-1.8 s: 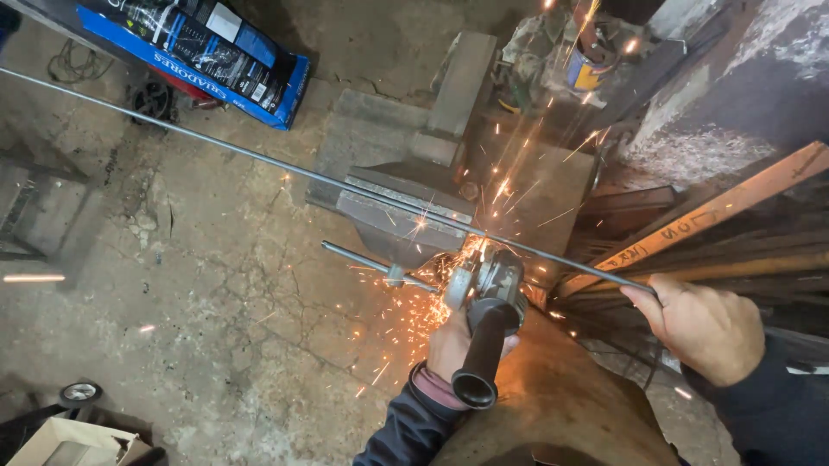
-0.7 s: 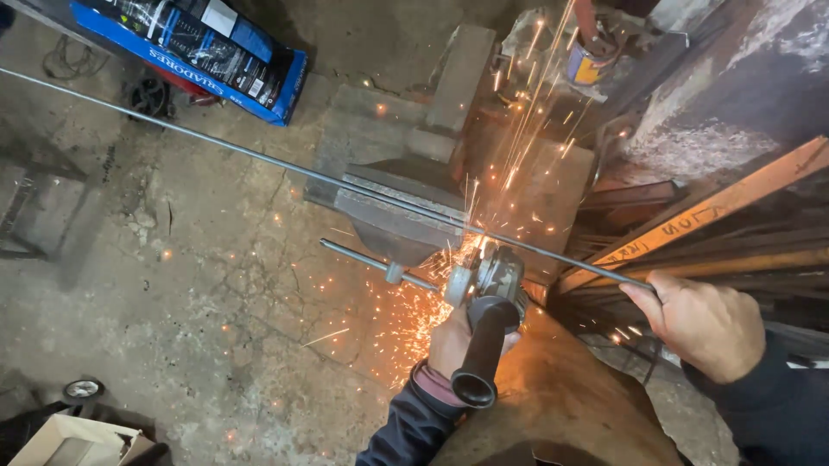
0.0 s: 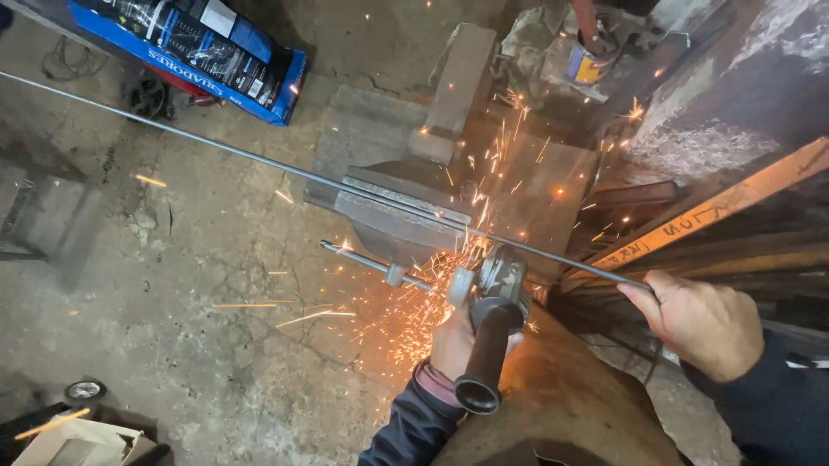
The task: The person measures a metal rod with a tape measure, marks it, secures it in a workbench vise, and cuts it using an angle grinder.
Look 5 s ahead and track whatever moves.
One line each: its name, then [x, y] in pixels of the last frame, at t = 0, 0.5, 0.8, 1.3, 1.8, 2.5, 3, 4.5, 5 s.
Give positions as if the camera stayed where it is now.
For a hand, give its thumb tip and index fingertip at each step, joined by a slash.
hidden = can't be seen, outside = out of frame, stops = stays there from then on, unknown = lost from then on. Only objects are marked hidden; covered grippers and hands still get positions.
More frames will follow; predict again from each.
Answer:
orange and black angle grinder: [492, 307] [493, 310] [494, 311] [480, 323] [474, 344] [480, 357] [479, 355] [545, 210] [556, 178]
short metal rod piece: [609, 276] [611, 275] [610, 274] [621, 272] [643, 293] [645, 318] [639, 322] outside outside
left hand: [520, 339]/[490, 300] [519, 341]/[489, 301] [520, 339]/[485, 295] [504, 353]/[470, 308] [497, 387]/[480, 333] [500, 407]/[488, 367] [502, 412]/[487, 373] [593, 234]/[590, 222] [618, 199]/[601, 194]
right hand: [626, 292]/[658, 295] [628, 290]/[659, 291] [629, 287]/[658, 291] [647, 286]/[680, 288] [672, 306]/[699, 291] [667, 334]/[697, 321] [663, 323]/[676, 320] [778, 446]/[767, 435] outside

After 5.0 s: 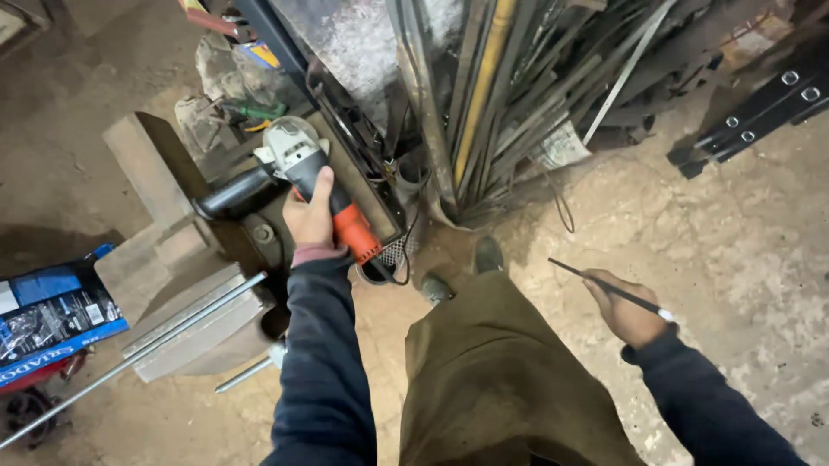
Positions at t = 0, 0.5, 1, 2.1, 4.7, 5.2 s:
orange and black angle grinder: [321, 188] [308, 199] [286, 209] [284, 182] stops
long metal rod: [132, 360] [132, 360] [132, 360] [132, 360] hidden [174, 304]
short metal rod piece: [613, 289] [556, 268] [547, 260] hidden hidden hidden
left hand: [330, 181]/[327, 184] [357, 218]/[296, 204] [344, 228]/[282, 207] outside/[310, 450] unknown
right hand: [587, 289]/[585, 277] [547, 269]/[548, 265] [534, 275]/[543, 261] [416, 349]/[424, 332] [33, 428]/[65, 411] [19, 354]/[28, 361]

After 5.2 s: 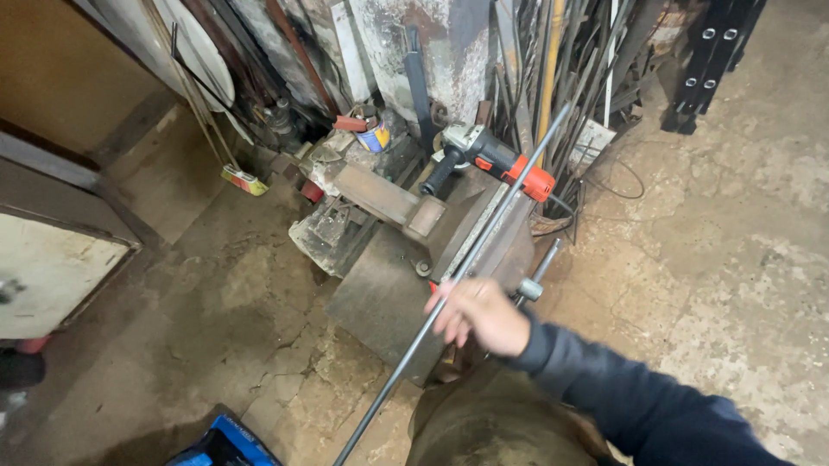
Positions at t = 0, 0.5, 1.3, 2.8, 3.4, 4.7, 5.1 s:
long metal rod: [442, 302] [481, 236] [493, 219] [486, 226] [489, 226] [489, 226] [483, 231]
metal vise handle: [535, 280] [535, 280] [535, 280] [535, 280] [523, 315] [517, 316] [506, 326]
right hand: [447, 286]/[434, 312] [519, 180]/[520, 167] [495, 207]/[506, 178] [523, 333]/[516, 316] [522, 357]/[497, 337] [515, 326]/[517, 321] [469, 386]/[462, 387]

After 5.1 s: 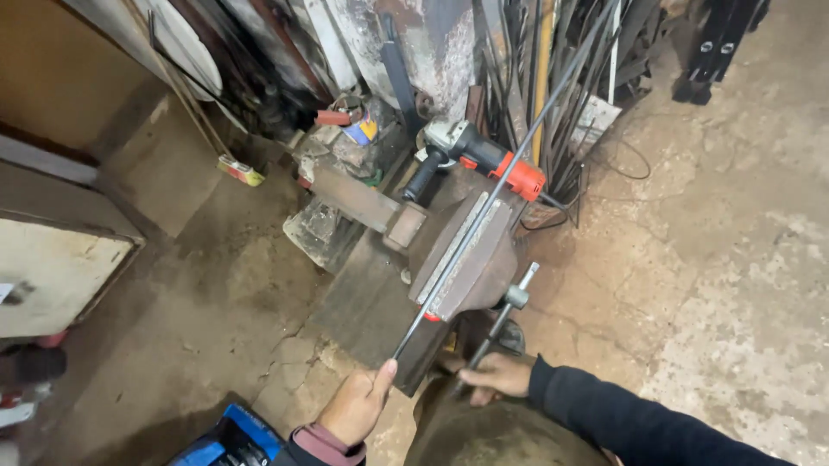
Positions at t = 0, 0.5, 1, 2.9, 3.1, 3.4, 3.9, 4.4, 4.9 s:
long metal rod: [469, 233] [461, 240] [462, 247] [452, 239] stops
red tape measure: [431, 316] [431, 316] [431, 316] [430, 408] [456, 389] [520, 389] [445, 418] [449, 255] [486, 182]
metal vise handle: [499, 326] [524, 272] [496, 329] [505, 313] stops
left hand: [392, 366]/[376, 404] [384, 365]/[372, 411] [385, 354]/[368, 402] [441, 452]/[440, 400] [485, 427]/[475, 377] [547, 399]/[535, 350] [462, 435]/[457, 375] [486, 237]/[472, 208] [531, 153]/[513, 129]
right hand: [464, 388]/[458, 388] [531, 241]/[540, 222] [485, 363]/[478, 352] unknown

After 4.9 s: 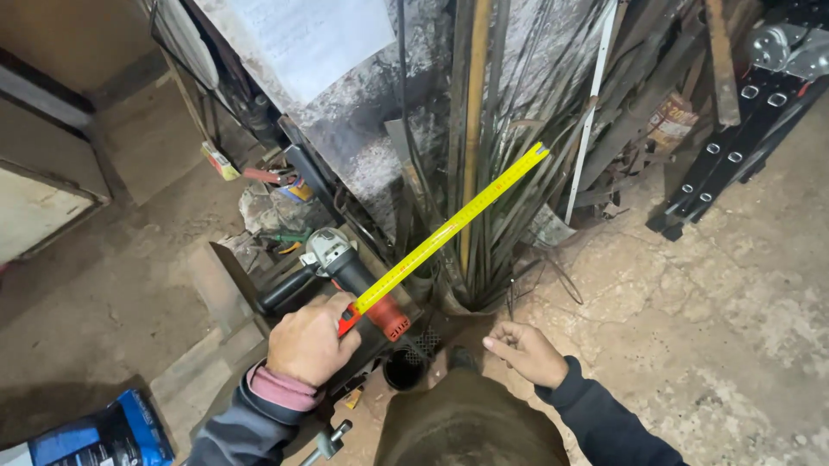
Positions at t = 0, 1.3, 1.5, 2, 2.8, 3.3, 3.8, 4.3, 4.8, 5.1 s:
long metal rod: [324, 347] [324, 347] [324, 347] [324, 347] [274, 394] [304, 373] [297, 373] [287, 384] [279, 390] [278, 390]
red tape measure: [345, 321] [246, 426] [274, 441] outside [150, 464] stops
metal vise handle: [325, 445] [325, 445] [325, 445] [325, 445] [359, 432] [404, 392] [394, 393] [376, 406] [379, 406] [380, 412]
left hand: [354, 335]/[352, 298] [245, 445]/[248, 413] [267, 462]/[269, 429] outside outside outside outside outside stops
right hand: [487, 343]/[492, 349] [447, 277]/[450, 260] [475, 330]/[474, 316] [438, 446]/[448, 435] outside [422, 373]/[419, 366] [407, 372]/[415, 363] [396, 399]/[404, 369] [386, 408]/[408, 370] [381, 416]/[398, 377]

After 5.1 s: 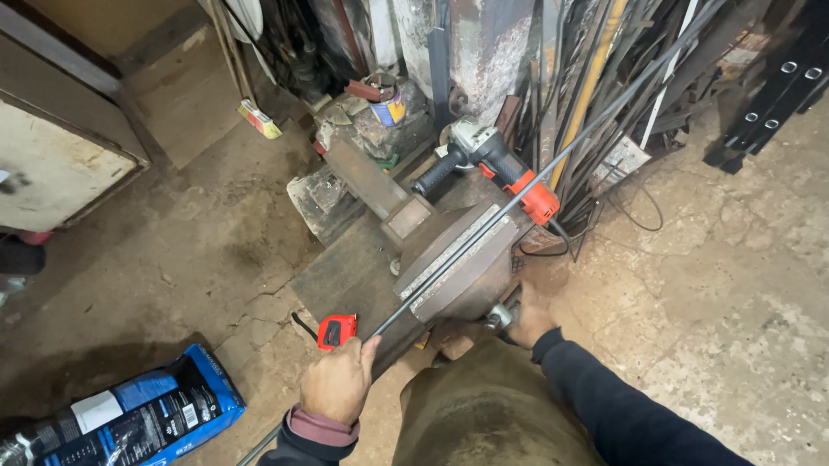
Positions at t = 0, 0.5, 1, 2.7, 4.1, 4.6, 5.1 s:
red tape measure: [335, 331] [335, 331] [350, 321] [442, 248] [451, 274] [441, 272] [445, 281]
metal vise handle: [505, 311] [498, 317] [473, 333] [457, 345] stops
hacksaw: hidden hidden hidden hidden [559, 129] [668, 206] [661, 229]
left hand: [377, 341]/[354, 361] [391, 362]/[363, 363] [366, 344]/[340, 305] [434, 277]/[412, 251] [459, 273]/[445, 253] [455, 274]/[443, 262] [456, 283]/[443, 272]
right hand: [511, 311]/[527, 272] [453, 390]/[441, 371] [441, 374]/[449, 370] outside [555, 142]/[553, 148] [706, 176]/[679, 188] [723, 213]/[680, 247]

